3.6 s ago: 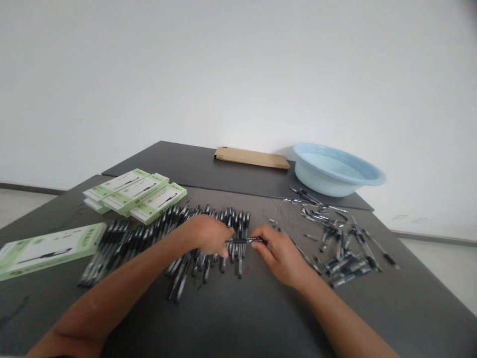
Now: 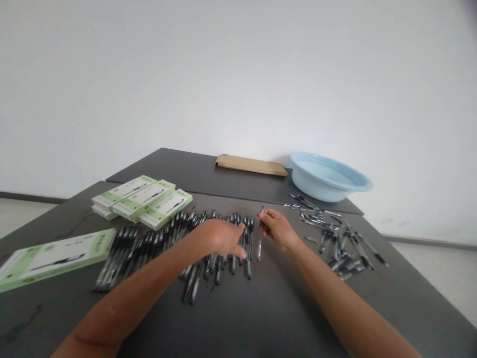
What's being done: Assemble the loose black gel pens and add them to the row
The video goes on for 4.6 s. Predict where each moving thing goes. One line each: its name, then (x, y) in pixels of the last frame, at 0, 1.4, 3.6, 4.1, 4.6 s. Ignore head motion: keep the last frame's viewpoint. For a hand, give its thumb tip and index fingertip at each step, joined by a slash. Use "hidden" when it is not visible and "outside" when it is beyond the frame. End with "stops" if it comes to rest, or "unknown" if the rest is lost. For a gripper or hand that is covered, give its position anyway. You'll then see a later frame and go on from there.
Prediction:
black gel pen: (261, 236) (251, 237) stops
left hand: (244, 257)/(243, 225) (242, 259)/(243, 235) unknown
right hand: (259, 213)/(260, 219) (265, 206)/(265, 207) (326, 206)/(326, 206) (320, 208)/(322, 205) unknown

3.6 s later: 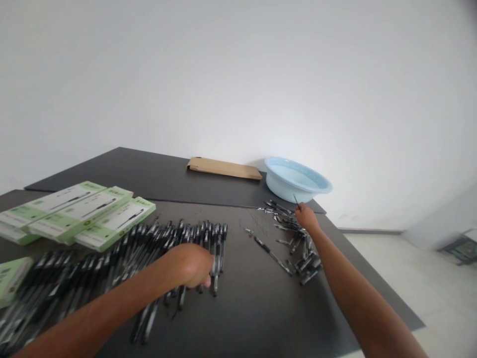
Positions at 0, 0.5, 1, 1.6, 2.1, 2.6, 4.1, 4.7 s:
clear pen barrel with black grip: hidden hidden hidden (227, 210) (228, 223) (232, 230) (232, 234) (221, 239)
thin black ink refill: (297, 202) hidden hidden (245, 215) (237, 236) (234, 236) (245, 234) (252, 238)

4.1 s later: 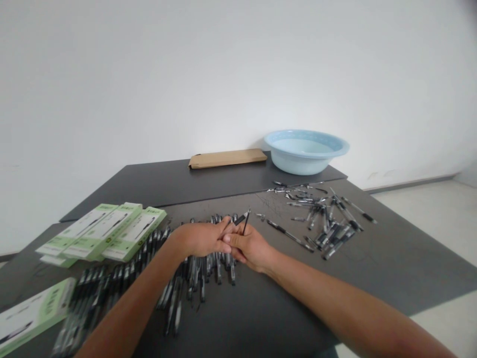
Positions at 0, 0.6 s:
clear pen barrel with black grip: (234, 225) (223, 232)
left hand: (227, 249)/(230, 218) (216, 251)/(221, 221)

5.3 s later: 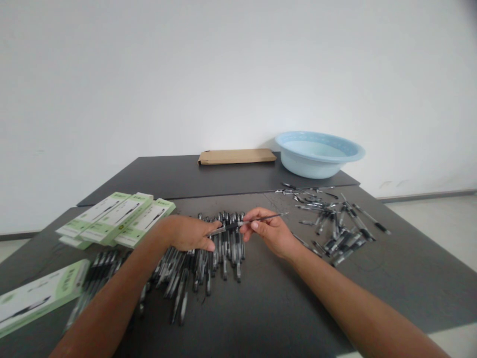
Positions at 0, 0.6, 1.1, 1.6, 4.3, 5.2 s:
thin black ink refill: (264, 218) (265, 218) (259, 216) (247, 223) stops
right hand: (251, 224)/(246, 221) (268, 210)/(250, 216) (258, 219)/(256, 219) (256, 220)/(251, 218) (297, 198)/(294, 197) (297, 197)/(296, 196)

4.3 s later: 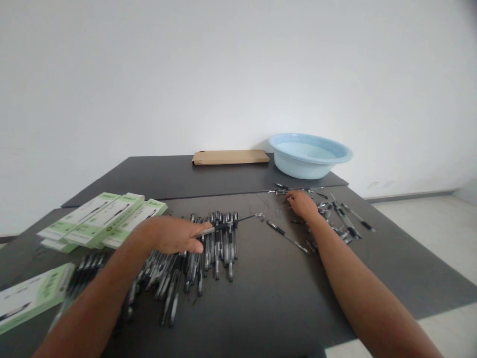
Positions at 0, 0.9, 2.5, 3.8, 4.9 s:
thin black ink refill: (239, 220) (239, 220) (238, 220) (237, 223) (226, 232)
small silver pen tip cone: hidden hidden (259, 213) (254, 217) (244, 226)
left hand: (203, 246)/(210, 224) (202, 247)/(208, 226) (202, 247)/(209, 226) (204, 249)/(210, 228) (207, 253)/(211, 235)
right hand: (290, 199)/(287, 198) (289, 197)/(288, 197) (264, 214)/(261, 211) (257, 221)/(252, 220) (247, 229)/(246, 227)

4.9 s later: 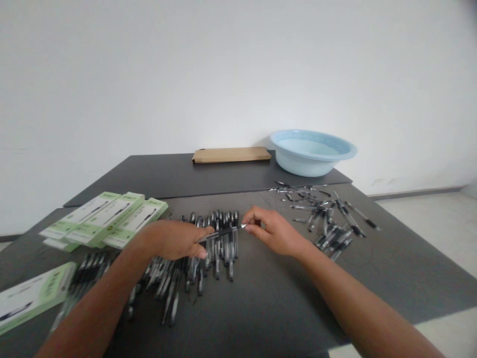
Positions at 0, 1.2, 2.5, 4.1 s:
right hand: (247, 228)/(246, 227) (242, 233)/(243, 233) (244, 238)/(242, 236) (243, 240)/(241, 234)

